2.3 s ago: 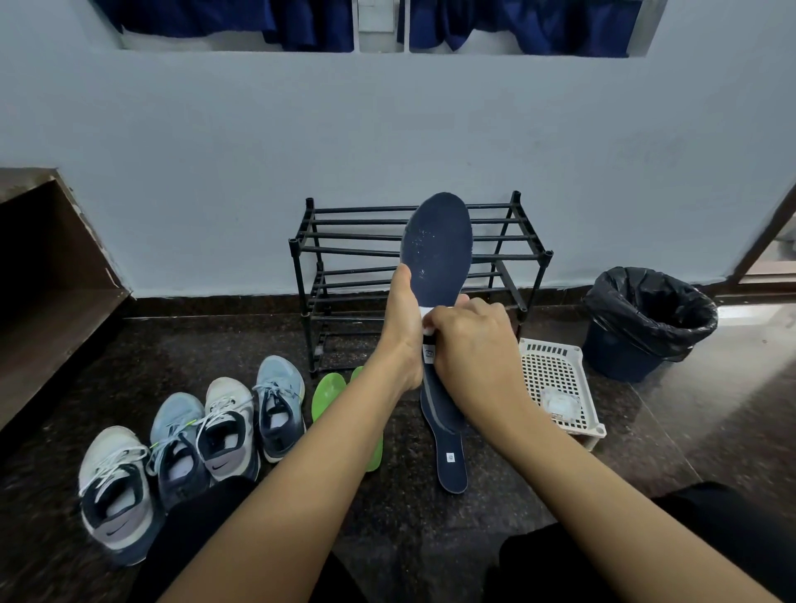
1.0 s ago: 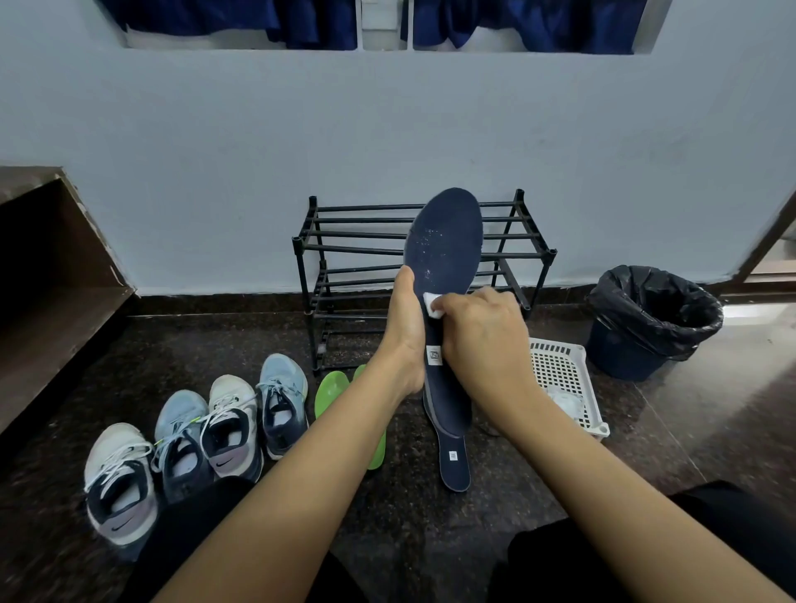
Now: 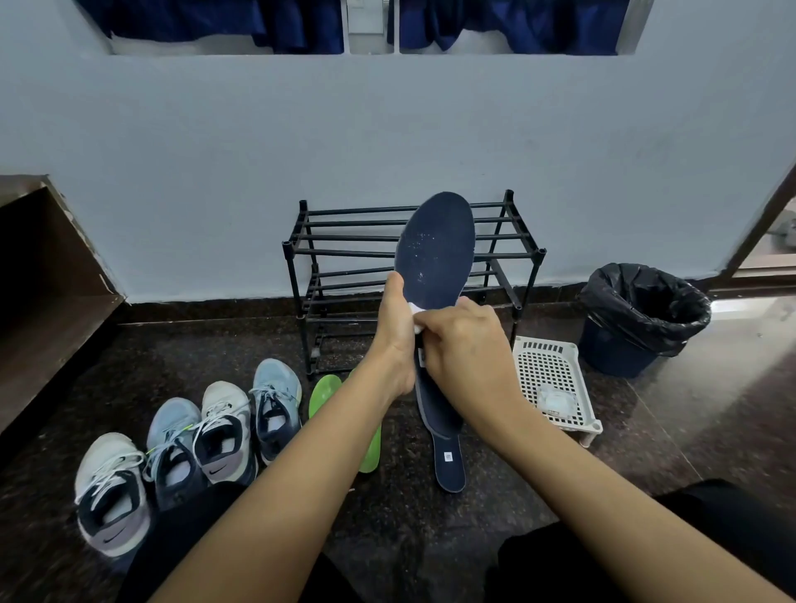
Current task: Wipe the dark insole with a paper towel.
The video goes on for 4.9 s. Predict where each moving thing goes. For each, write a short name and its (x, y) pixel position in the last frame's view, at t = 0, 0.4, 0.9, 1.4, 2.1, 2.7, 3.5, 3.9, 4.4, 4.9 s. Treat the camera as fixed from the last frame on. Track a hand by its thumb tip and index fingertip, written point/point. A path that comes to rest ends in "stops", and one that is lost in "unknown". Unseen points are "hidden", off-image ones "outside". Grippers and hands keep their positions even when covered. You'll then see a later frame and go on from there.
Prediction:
dark navy insole: (435, 307) (445, 318) (453, 332) (450, 336) (443, 336) (442, 335) (435, 345) (442, 354) stops
white folded paper towel: (417, 315) (424, 306) (436, 298) (430, 297) (424, 297) (421, 300) (410, 314) (426, 305) stops
left hand: (403, 276)/(455, 289) (415, 281)/(465, 300) (435, 287)/(482, 311) (434, 290)/(481, 319) (428, 294)/(468, 320) (426, 293)/(465, 311) (411, 287)/(437, 295) (427, 290)/(456, 304) stops
right hand: (436, 336)/(419, 339) (443, 331)/(425, 330) (455, 315)/(439, 310) (449, 309)/(430, 299) (441, 311)/(421, 300) (438, 312)/(418, 300) (427, 328)/(409, 319) (446, 318)/(428, 313) (448, 318)/(430, 314) (447, 314)/(425, 310)

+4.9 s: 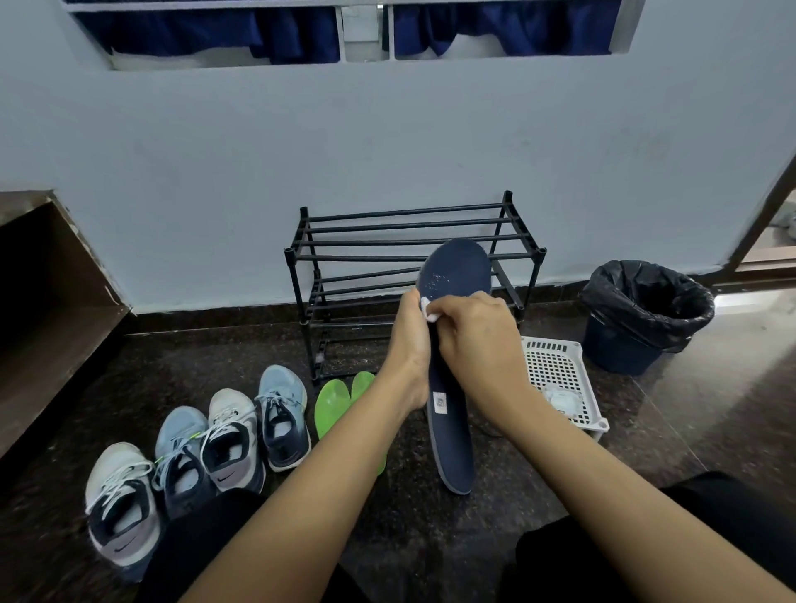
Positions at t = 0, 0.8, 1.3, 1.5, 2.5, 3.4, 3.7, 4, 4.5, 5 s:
dark navy insole: (445, 359) (455, 362) (453, 372) (447, 367) (442, 369) (444, 382) (435, 371) (451, 376) (452, 367) (447, 357)
white folded paper towel: (428, 308) (430, 304) (430, 306) (424, 317) (424, 314) (434, 309) (421, 320) (444, 307) stops
left hand: (423, 293)/(463, 307) (432, 303)/(467, 318) (434, 305)/(473, 324) (421, 309)/(453, 331) (422, 301)/(453, 316) (425, 307)/(464, 326) (419, 306)/(445, 322) (438, 305)/(464, 317) (433, 296)/(464, 308) (425, 288)/(459, 298)
right hand: (449, 316)/(426, 312) (450, 311)/(427, 306) (449, 313)/(427, 305) (441, 326)/(417, 317) (443, 332)/(421, 327) (455, 321)/(436, 322) (445, 349)/(426, 345) (464, 315)/(443, 310) (467, 318)/(447, 313) (461, 322)/(446, 325)

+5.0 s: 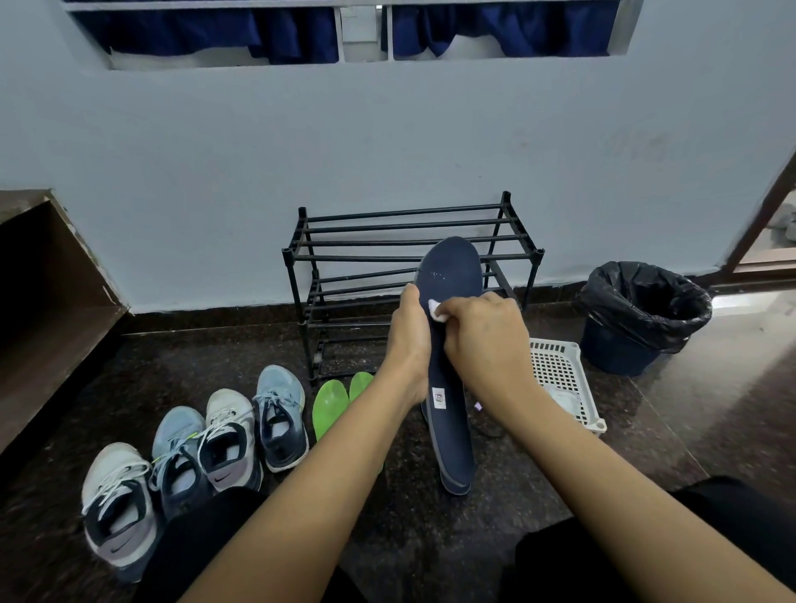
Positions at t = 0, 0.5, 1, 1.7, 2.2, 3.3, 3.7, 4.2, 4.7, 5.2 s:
dark navy insole: (444, 358) (436, 361) (435, 355) (432, 365) (434, 368) (435, 376) (446, 387) (441, 387) (434, 384) (429, 381)
white folded paper towel: (437, 310) (422, 327) (418, 327) (414, 325) (414, 326) (417, 332) (435, 309) (425, 315) (416, 320) (406, 316)
left hand: (421, 289)/(456, 299) (408, 294)/(442, 305) (407, 286)/(444, 296) (406, 282)/(441, 296) (406, 279)/(446, 296) (410, 287)/(451, 306) (426, 295)/(464, 317) (419, 299)/(453, 318) (413, 297)/(449, 316) (403, 292)/(447, 308)
right hand: (458, 322)/(443, 326) (446, 360)/(433, 358) (441, 366)/(430, 361) (441, 355)/(424, 349) (440, 366)/(423, 362) (443, 358)/(421, 351) (458, 313)/(436, 310) (441, 312)/(424, 312) (435, 326)/(411, 317) (421, 331)/(395, 316)

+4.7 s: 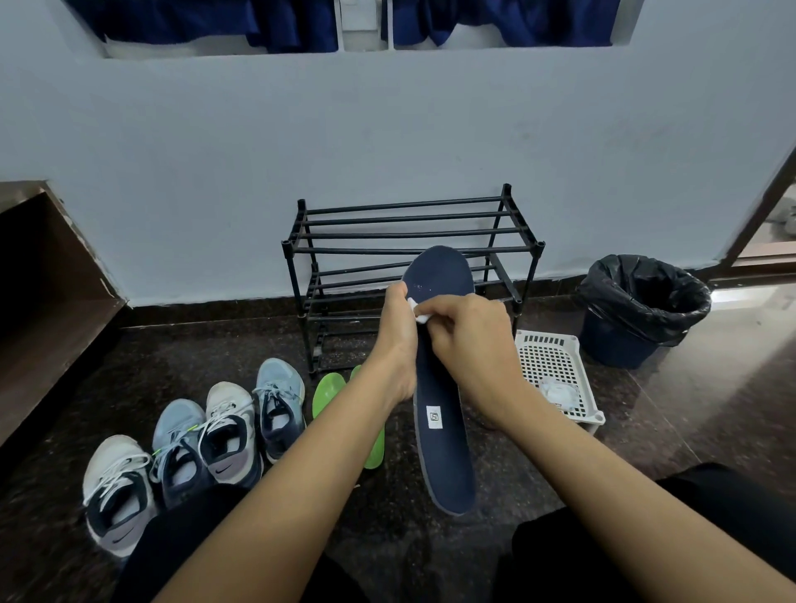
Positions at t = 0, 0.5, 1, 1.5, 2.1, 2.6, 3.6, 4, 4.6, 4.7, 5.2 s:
dark navy insole: (437, 374) (431, 372) (434, 375) (441, 385) (447, 381) (449, 390) (435, 376) (438, 377) (439, 378) (435, 377) (442, 378)
white folded paper towel: (418, 311) (408, 307) (410, 301) (419, 297) (426, 299) (446, 293) (417, 317) (448, 289) (461, 289) (451, 296) (462, 295)
left hand: (415, 288)/(452, 307) (405, 283)/(449, 299) (413, 288)/(454, 311) (426, 294)/(465, 318) (431, 298)/(456, 318) (436, 292)/(472, 323) (411, 279)/(452, 301) (430, 282)/(460, 303) (437, 286)/(464, 301) (427, 283)/(454, 297) (435, 287)/(462, 300)
right hand: (437, 317)/(413, 308) (423, 322)/(397, 306) (425, 315)/(400, 308) (433, 311)/(410, 301) (443, 315)/(421, 310) (462, 300)/(443, 292) (440, 356)/(419, 348) (466, 296)/(446, 288) (483, 306)/(464, 304) (472, 315)/(456, 317) (478, 306)/(464, 301)

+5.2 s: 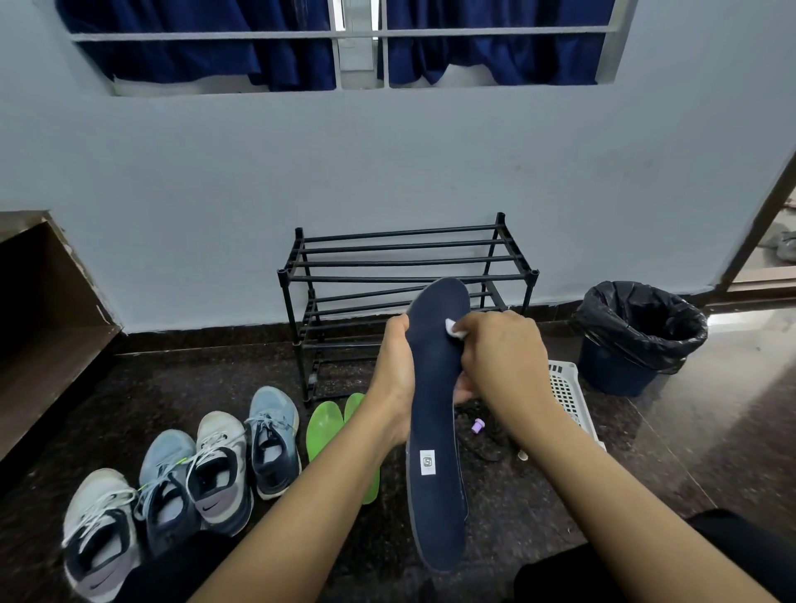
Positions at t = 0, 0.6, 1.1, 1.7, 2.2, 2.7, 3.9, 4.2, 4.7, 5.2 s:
dark navy insole: (433, 415) (436, 422) (435, 422) (432, 425) (435, 429) (444, 435) (444, 439) (434, 437) (433, 442) (442, 447)
white folded paper towel: (454, 328) (444, 335) (424, 359) (419, 355) (423, 343) (451, 322) (444, 323) (420, 340) (436, 325) (450, 318)
left hand: (425, 321)/(452, 336) (420, 314)/(452, 338) (414, 315)/(452, 338) (415, 316)/(450, 336) (420, 317)/(457, 341) (436, 323)/(466, 354) (433, 327)/(466, 363) (422, 333)/(437, 358) (421, 329)/(446, 355) (440, 327)/(462, 353)
right hand: (470, 339)/(455, 334) (466, 365)/(454, 360) (449, 391)/(431, 382) (443, 387)/(424, 380) (445, 365)/(426, 357) (468, 328)/(449, 316) (460, 330)/(442, 323) (433, 355)/(412, 348) (451, 338)/(433, 325) (461, 324)/(448, 317)

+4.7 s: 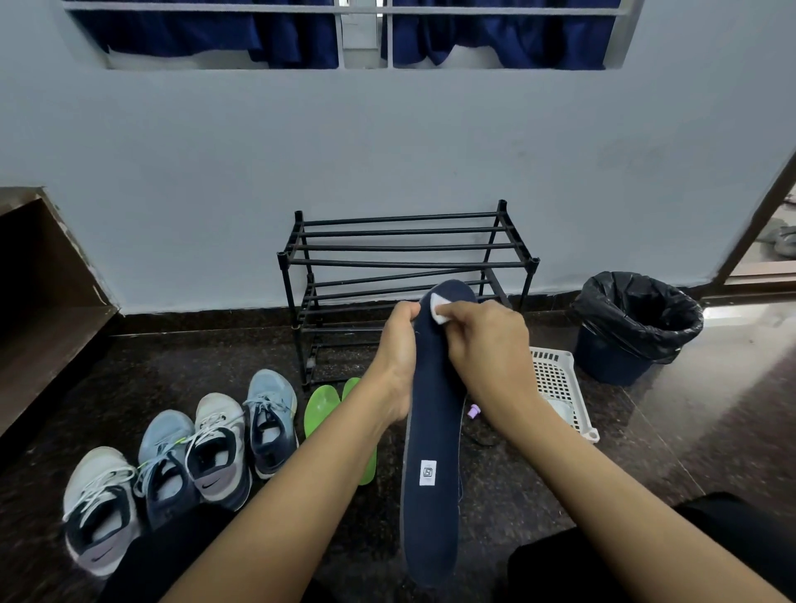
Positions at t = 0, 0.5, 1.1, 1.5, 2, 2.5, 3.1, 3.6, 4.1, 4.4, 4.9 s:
dark navy insole: (434, 421) (443, 426) (438, 425) (434, 427) (445, 433) (432, 427) (431, 440) (427, 428) (407, 426) (426, 439) (403, 444)
white folded paper towel: (439, 307) (452, 301) (442, 309) (424, 327) (459, 298) (430, 310) (452, 321) (450, 347) (452, 379) (424, 370) (426, 407)
left hand: (424, 310)/(449, 335) (443, 308)/(465, 334) (436, 310)/(457, 332) (425, 312)/(454, 339) (444, 313)/(475, 348) (434, 310)/(459, 341) (426, 324)/(451, 348) (408, 327)/(435, 339) (381, 333)/(408, 343) (400, 340)/(436, 363) (373, 363)/(388, 374)
right hand: (453, 320)/(435, 308) (464, 307)/(451, 299) (455, 317)/(440, 310) (435, 347)/(418, 338) (467, 301)/(454, 296) (444, 320)/(430, 312) (471, 332)/(461, 338) (470, 356)/(458, 360) (451, 373)/(447, 381) (440, 375)/(425, 376) (452, 419)/(429, 417)

